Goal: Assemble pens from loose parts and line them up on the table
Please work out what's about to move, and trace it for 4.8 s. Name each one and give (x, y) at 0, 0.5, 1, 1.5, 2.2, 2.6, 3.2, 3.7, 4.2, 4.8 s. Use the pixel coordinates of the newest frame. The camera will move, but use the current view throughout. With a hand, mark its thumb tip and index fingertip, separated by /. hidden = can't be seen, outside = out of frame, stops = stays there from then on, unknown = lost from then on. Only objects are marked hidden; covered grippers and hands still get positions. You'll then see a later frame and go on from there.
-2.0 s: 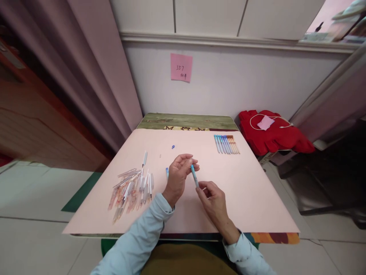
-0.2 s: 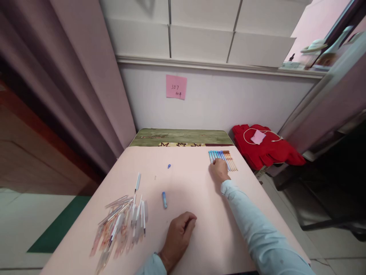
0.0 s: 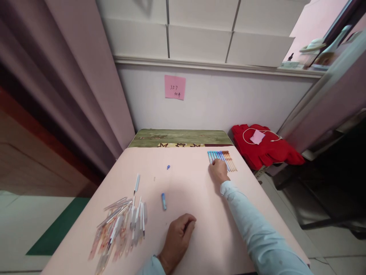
pale blue tapered pen barrel: (137, 183) (137, 183) (137, 183) (137, 183) (141, 176) (143, 173) (178, 177) (187, 180) (188, 181) (193, 186)
white pen refill: hidden hidden hidden hidden hidden hidden (181, 178) (206, 159) (192, 172) hidden
left hand: (195, 222)/(197, 227) (192, 220)/(193, 224) (176, 215)/(178, 221) (129, 186)/(128, 188) (140, 186)/(138, 183) (148, 179)/(146, 180) (180, 179)/(177, 184) (189, 184)/(190, 185) (190, 187)/(190, 187) (169, 183)/(169, 182)
right hand: (214, 165)/(212, 165) (203, 187)/(202, 191) (202, 188)/(201, 192) (201, 190)/(202, 193) (202, 190)/(201, 193) (201, 189)/(202, 193) (179, 186)/(182, 191) (201, 164)/(199, 167) (194, 175)/(192, 173) (195, 192)/(198, 195)

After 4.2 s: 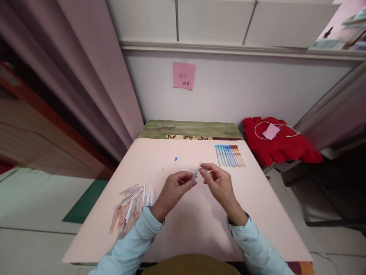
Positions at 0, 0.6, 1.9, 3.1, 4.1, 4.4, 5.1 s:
pale blue tapered pen barrel: (195, 175) (199, 179) (209, 181) stops
small blue pen plunger: (176, 159) (176, 159) (176, 159) hidden (183, 191) (184, 191) (187, 190)
left hand: (197, 181)/(197, 181) (176, 176)/(176, 174) (161, 171)/(160, 172) (165, 175)/(168, 174) (163, 189)/(166, 188) (169, 192)/(172, 194) (153, 192)/(156, 192)
right hand: (201, 170)/(200, 168) (202, 185)/(204, 188) (174, 198)/(176, 199) (177, 163)/(172, 162) (187, 193)/(184, 185) (187, 192)/(185, 190) (175, 205)/(173, 203)

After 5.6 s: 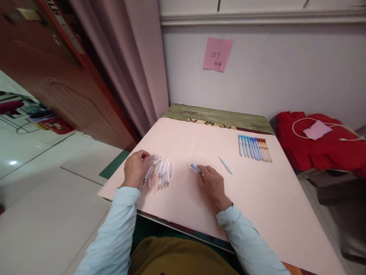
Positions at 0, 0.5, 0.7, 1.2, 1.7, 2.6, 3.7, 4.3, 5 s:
blue upper pen barrel: (196, 169) (197, 168) (206, 160) stops
left hand: (149, 158)/(150, 158) (135, 160)/(136, 160) (160, 162)/(161, 164) (183, 162)/(184, 163) (184, 163)/(186, 163) (194, 166)/(193, 167) (179, 184)/(182, 177) (197, 204)/(202, 199) (205, 217)/(202, 218)
right hand: (201, 173)/(197, 167) (203, 171)/(199, 166) (210, 166)/(208, 162) (213, 165)/(210, 161) (215, 164)/(212, 160) stops

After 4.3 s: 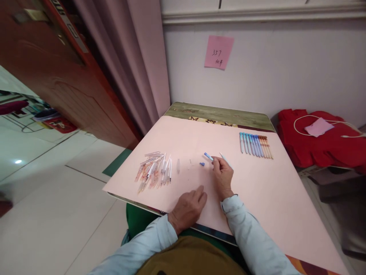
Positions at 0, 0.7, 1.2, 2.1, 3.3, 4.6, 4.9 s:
blue upper pen barrel: (209, 157) (209, 156) (211, 157) (200, 161) (194, 143) (197, 144) (199, 145)
left hand: (198, 198)/(203, 193) (207, 210)/(203, 211) (205, 205)/(202, 207) (197, 178)/(198, 177) (194, 141)/(196, 141) (196, 142)/(199, 142) (198, 144)/(201, 142)
right hand: (216, 160)/(212, 158) (217, 159)/(214, 157) (216, 160)/(217, 156) (207, 165)/(206, 162) (205, 164)/(200, 162) (207, 162)/(204, 160) (207, 160)/(205, 162)

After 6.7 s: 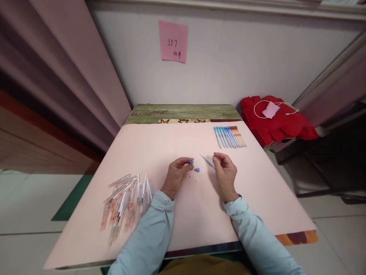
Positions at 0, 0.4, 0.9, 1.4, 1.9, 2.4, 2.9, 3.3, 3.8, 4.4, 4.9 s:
blue upper pen barrel: (192, 161) (184, 158) (190, 161) (191, 162) (179, 156) (178, 156) (182, 158) (190, 161) (190, 161) (181, 157) (183, 158)
left hand: (194, 166)/(191, 160) (183, 158)/(184, 155) (190, 161)/(190, 159) (191, 162)/(191, 161) (177, 157)/(176, 155) (176, 157)/(176, 155) (181, 158)/(180, 157) (189, 160)/(189, 160) (189, 161)/(189, 160) (180, 157)/(179, 157) (181, 158)/(181, 157)
right hand: (215, 158)/(215, 155) (205, 164)/(204, 163) (201, 167)/(198, 167) (200, 168)/(199, 168) (193, 178)/(191, 178) (193, 175)/(192, 176) (196, 170)/(195, 170) (200, 167)/(200, 166) (201, 167)/(202, 166) (210, 161)/(209, 162) (208, 202)/(210, 204)

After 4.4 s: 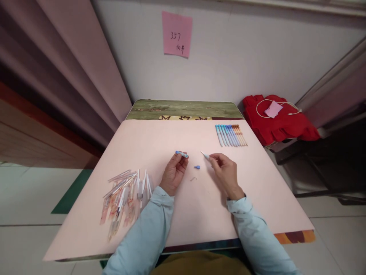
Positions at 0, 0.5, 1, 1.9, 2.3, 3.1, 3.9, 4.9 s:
small metal spring: (192, 180) (192, 180) (192, 180) (192, 180) hidden hidden (193, 165) hidden
right hand: (211, 159)/(210, 159) (207, 199)/(210, 201) (229, 164)/(227, 161) (197, 164)/(195, 164) (195, 164)/(190, 162) (196, 178)/(192, 177) (198, 166)/(198, 169) (198, 167)/(198, 168)

